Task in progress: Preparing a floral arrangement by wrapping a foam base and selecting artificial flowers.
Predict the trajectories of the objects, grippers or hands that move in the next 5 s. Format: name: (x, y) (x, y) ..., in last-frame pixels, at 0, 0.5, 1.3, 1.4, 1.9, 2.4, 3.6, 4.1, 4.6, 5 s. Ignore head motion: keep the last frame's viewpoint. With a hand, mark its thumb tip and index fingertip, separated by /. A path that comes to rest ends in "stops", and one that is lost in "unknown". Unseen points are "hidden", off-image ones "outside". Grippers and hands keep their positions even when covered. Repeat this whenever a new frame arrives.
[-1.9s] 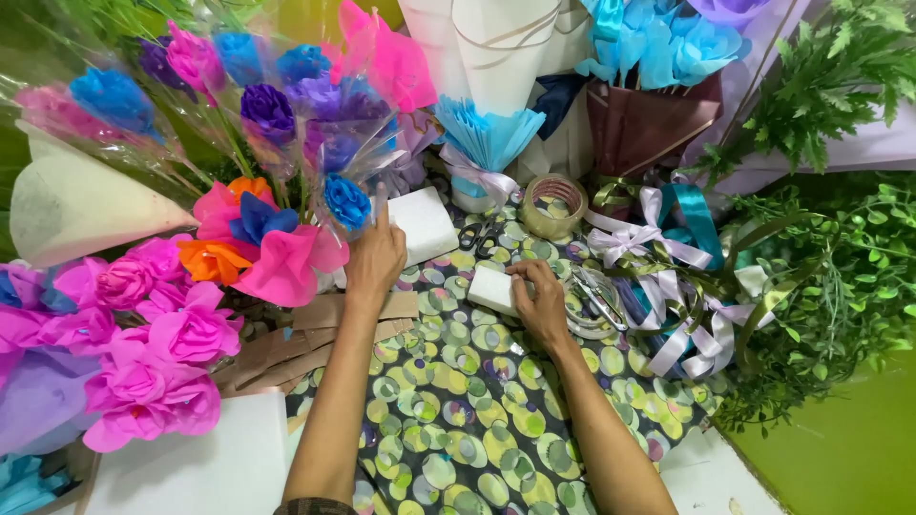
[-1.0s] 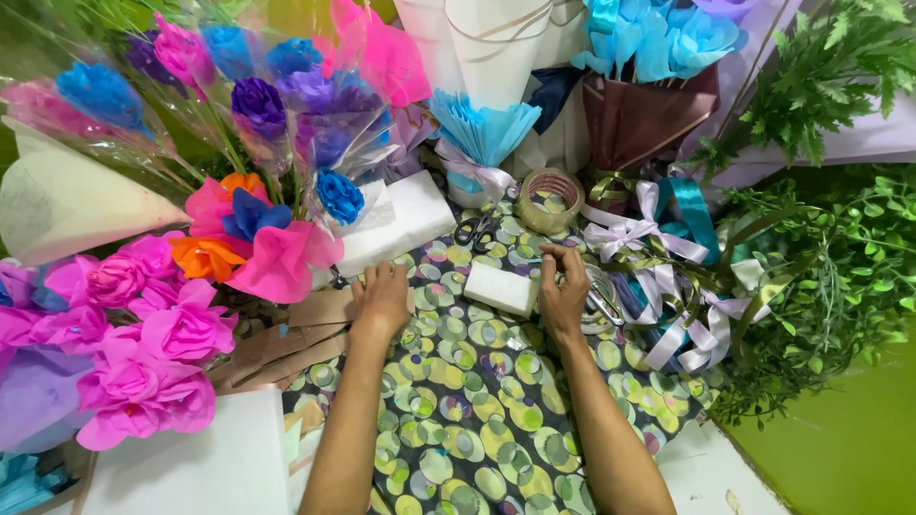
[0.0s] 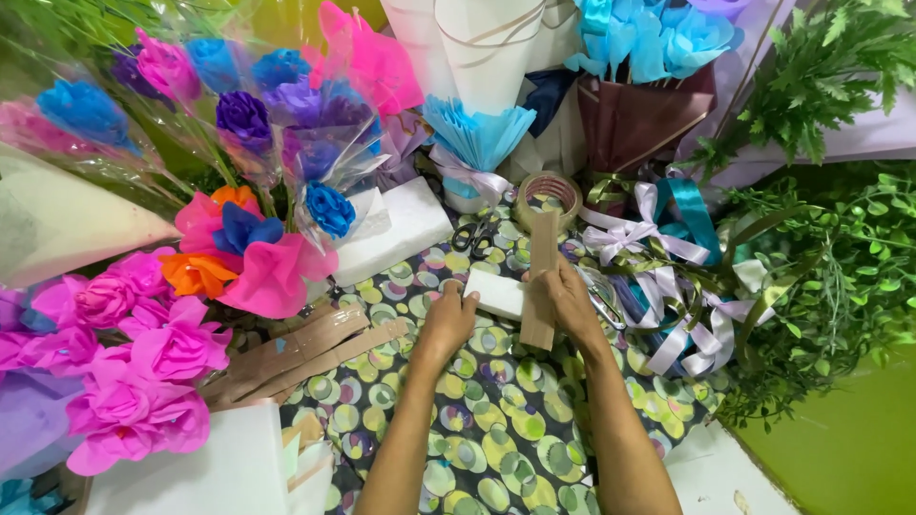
small white foam block: (495, 293) (471, 271) (464, 266) (447, 267) (495, 273) (492, 299) (487, 272) (490, 273) (483, 260) (475, 253)
brown cardboard strip: (541, 280) (489, 289) (430, 271) hidden (500, 293) (494, 280) (517, 287) (516, 289) (505, 282) (495, 281)
left hand: (475, 295)/(462, 294) (478, 290)/(463, 259) (471, 277)/(458, 247) (445, 258)/(432, 236) (504, 306)/(483, 258) (485, 279)/(463, 258) (491, 284)/(472, 245) (493, 285)/(476, 245) (481, 280)/(462, 241) (481, 281)/(461, 239)
right hand: (540, 273)/(527, 258) (509, 291)/(503, 276) (508, 271)/(529, 230) (538, 257)/(555, 259) (534, 277)/(532, 275) (527, 265)/(522, 257) (545, 274)/(536, 268) (537, 274)/(531, 278) (524, 269)/(514, 258) (523, 267)/(516, 261)

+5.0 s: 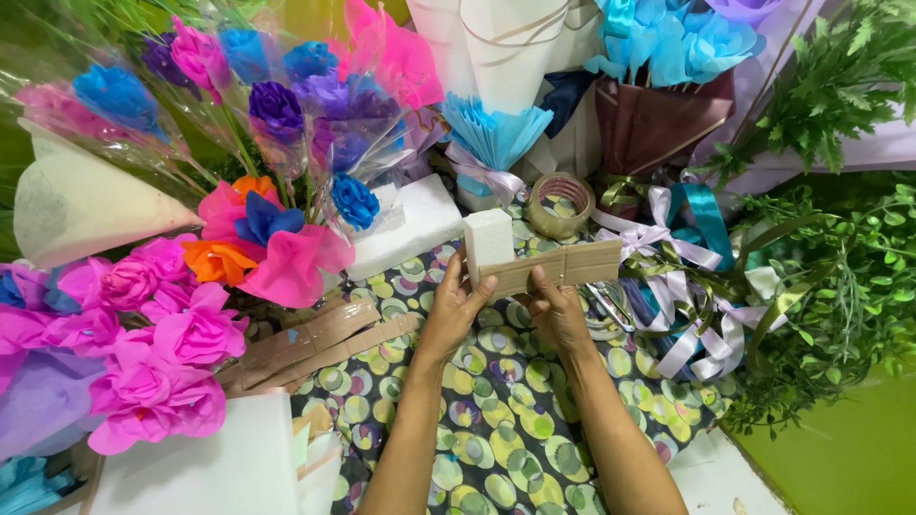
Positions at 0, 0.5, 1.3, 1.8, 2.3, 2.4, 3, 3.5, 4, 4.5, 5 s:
small white foam block: (490, 250) (488, 251) (509, 263) (502, 247) (504, 245) (507, 247) (497, 248) (492, 254) (492, 283) (488, 254) (472, 270)
brown cardboard strip: (547, 269) (544, 270) (545, 271) (542, 275) (543, 274) (540, 270) (524, 270) (513, 274) (524, 304) (519, 275) (499, 280)
left hand: (495, 278)/(475, 237) (493, 279)/(475, 239) (505, 292)/(501, 249) (473, 275)/(477, 259) (508, 276)/(487, 258) (511, 275)/(496, 259) (515, 279)/(492, 259) (500, 280)/(492, 262) (500, 320)/(495, 260) (495, 289)/(482, 249) (518, 293)/(493, 249)
right hand: (535, 266)/(529, 260) (532, 268)/(530, 252) (534, 268)/(513, 272) (527, 273)/(528, 251) (531, 269)/(523, 253) (527, 271)/(523, 250) (517, 273)/(521, 266) (527, 266)/(519, 265) (528, 296)/(511, 271) (519, 278)/(519, 263) (510, 288)/(509, 286)

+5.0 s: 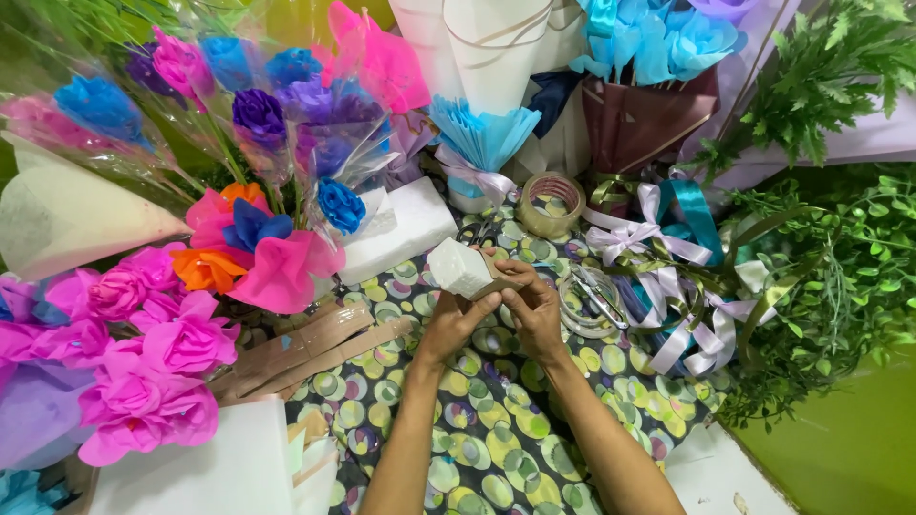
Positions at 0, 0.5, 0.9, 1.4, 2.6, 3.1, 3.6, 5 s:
small white foam block: (462, 270) (446, 265) (447, 266) (446, 268) (475, 259) (499, 253) (500, 258) (491, 256)
brown cardboard strip: (490, 280) (459, 282) (455, 286) (454, 288) (484, 285) (502, 282) stops
left hand: (508, 292)/(483, 249) (478, 273)/(477, 257) (479, 279)/(474, 267) (481, 283)/(480, 268) (487, 276)/(468, 255) (481, 270)/(470, 263) (475, 268)/(480, 271) (498, 275)/(487, 282)
right hand: (500, 288)/(499, 286) (502, 281)/(480, 280) (476, 300)/(472, 286) (478, 295)/(486, 288) (480, 295)/(491, 263) (486, 284)/(505, 254) (490, 285)/(506, 259) (486, 297)/(494, 251)

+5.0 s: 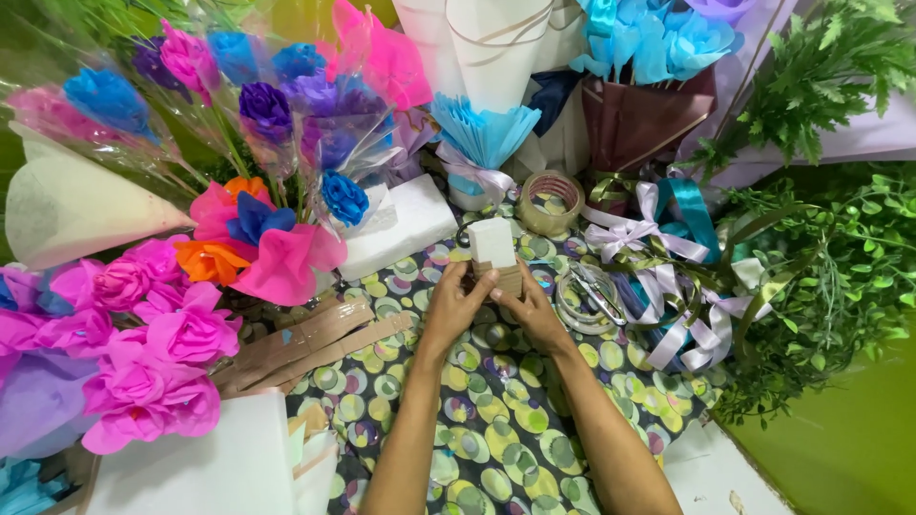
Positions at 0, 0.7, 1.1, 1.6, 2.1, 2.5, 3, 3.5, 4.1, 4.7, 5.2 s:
small white foam block: (492, 253) (503, 250) (501, 254) (503, 251) (501, 254) (494, 255) (490, 261) (490, 279) (493, 281) (484, 273) (483, 274)
brown cardboard strip: (501, 280) (507, 279) (510, 281) (513, 280) (512, 280) (501, 282) (497, 288) (488, 303) stops
left hand: (500, 271)/(488, 279) (470, 270)/(478, 268) (481, 274)/(483, 266) (482, 258)/(474, 250) (483, 260)/(501, 244) (501, 274)/(477, 257) (496, 283)/(486, 259) (489, 306)/(484, 282) (485, 297)/(482, 278) (486, 288)/(481, 288) (491, 294)/(477, 298)
right hand: (488, 294)/(495, 248) (494, 280)/(511, 243) (495, 283)/(503, 245) (500, 282)/(504, 243) (500, 282)/(502, 246) (502, 284)/(500, 251) (487, 305)/(497, 253) (486, 313)/(492, 273) (494, 318)/(492, 267) (495, 305)/(490, 274) (481, 308)/(484, 274)

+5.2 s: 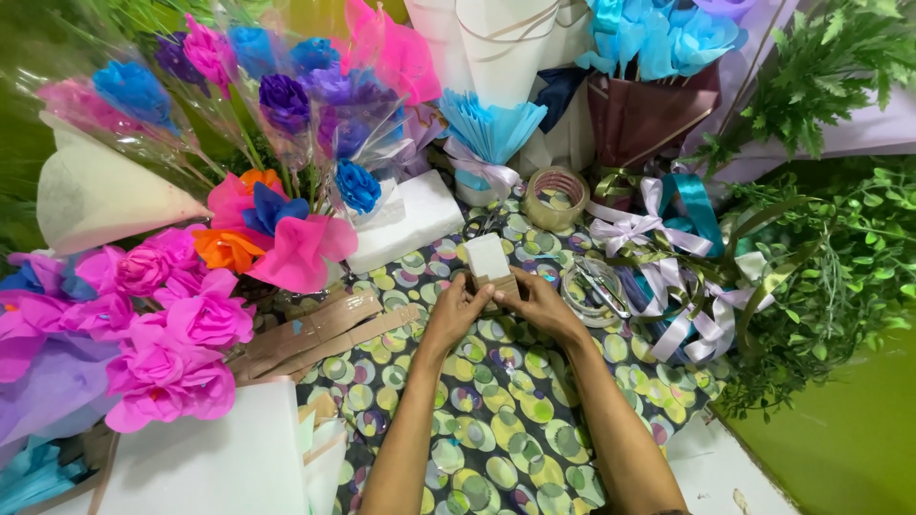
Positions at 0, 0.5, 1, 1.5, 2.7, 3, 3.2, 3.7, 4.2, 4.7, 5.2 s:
small white foam block: (490, 266) (505, 266) (495, 276) (481, 271) (502, 284) (505, 287) (507, 287) (503, 284) (503, 284) (505, 278) (506, 258)
brown cardboard strip: (497, 290) (509, 293) (496, 301) (482, 295) (496, 311) (499, 314) (501, 315) (498, 312) (497, 310) (502, 305) (494, 278)
thin clear tape roll: (593, 296) (593, 296) (593, 296) (587, 287) (595, 300) (597, 300) (596, 300) (596, 300) (596, 299) (598, 299) (561, 305)
metal stapler: (603, 288) (603, 288) (591, 279) (560, 326) stops
left hand: (497, 285)/(484, 290) (525, 289)/(492, 272) (502, 303)/(486, 275) (486, 293)/(468, 268) (493, 302)/(497, 280) (497, 305)/(504, 286) (497, 305)/(505, 287) (492, 300)/(500, 282) (490, 298)/(498, 281) (494, 294)/(502, 280) (502, 283)/(492, 259)
right hand: (488, 300)/(490, 267) (495, 301)/(508, 254) (591, 298)/(600, 273) (577, 308)/(567, 289) (527, 282)/(529, 274) (529, 287)/(529, 279) (529, 289)/(528, 281) (528, 286)/(526, 280) (527, 287)/(526, 280) (533, 282)/(532, 282) (566, 291)/(568, 288)

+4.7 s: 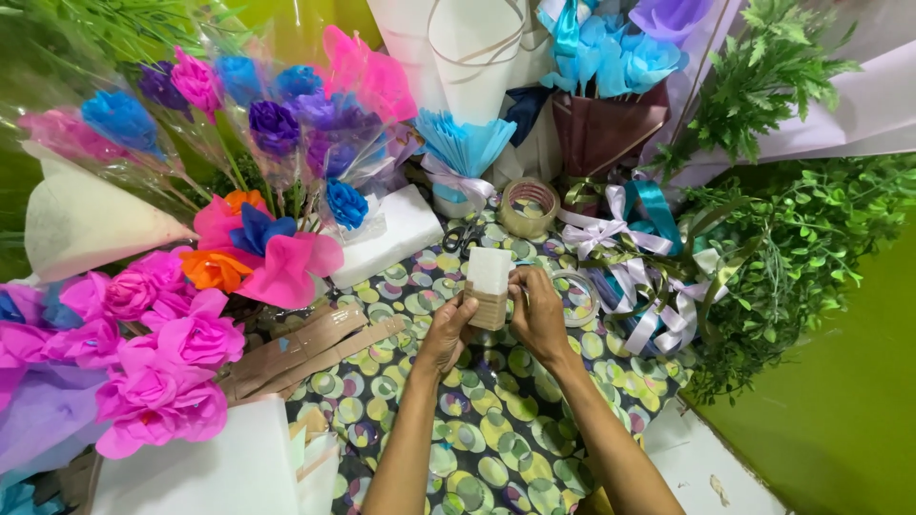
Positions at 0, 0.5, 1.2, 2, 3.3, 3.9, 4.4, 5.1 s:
small white foam block: (487, 283) (487, 264) (523, 274) (506, 273) (495, 262) (495, 263) (493, 251) (518, 272)
brown cardboard strip: (485, 309) (477, 283) (513, 288) (498, 281) (478, 269) (475, 272) (474, 267) (486, 283)
thin clear tape roll: (574, 298) (541, 305) (547, 327) (533, 306) (568, 292) stops
left hand: (477, 299)/(484, 285) (485, 287)/(474, 265) (507, 303)/(523, 261) (497, 300)/(500, 266) (480, 281)/(467, 256) (484, 279)/(467, 260) (467, 248)/(462, 245) (486, 264)/(489, 254)
right hand: (513, 285)/(512, 286) (545, 292)/(546, 289) (534, 285)/(531, 279) (526, 252)/(516, 259) (505, 303)/(487, 276) (497, 311)/(482, 288) (509, 308)/(500, 295) (509, 305)/(507, 285)

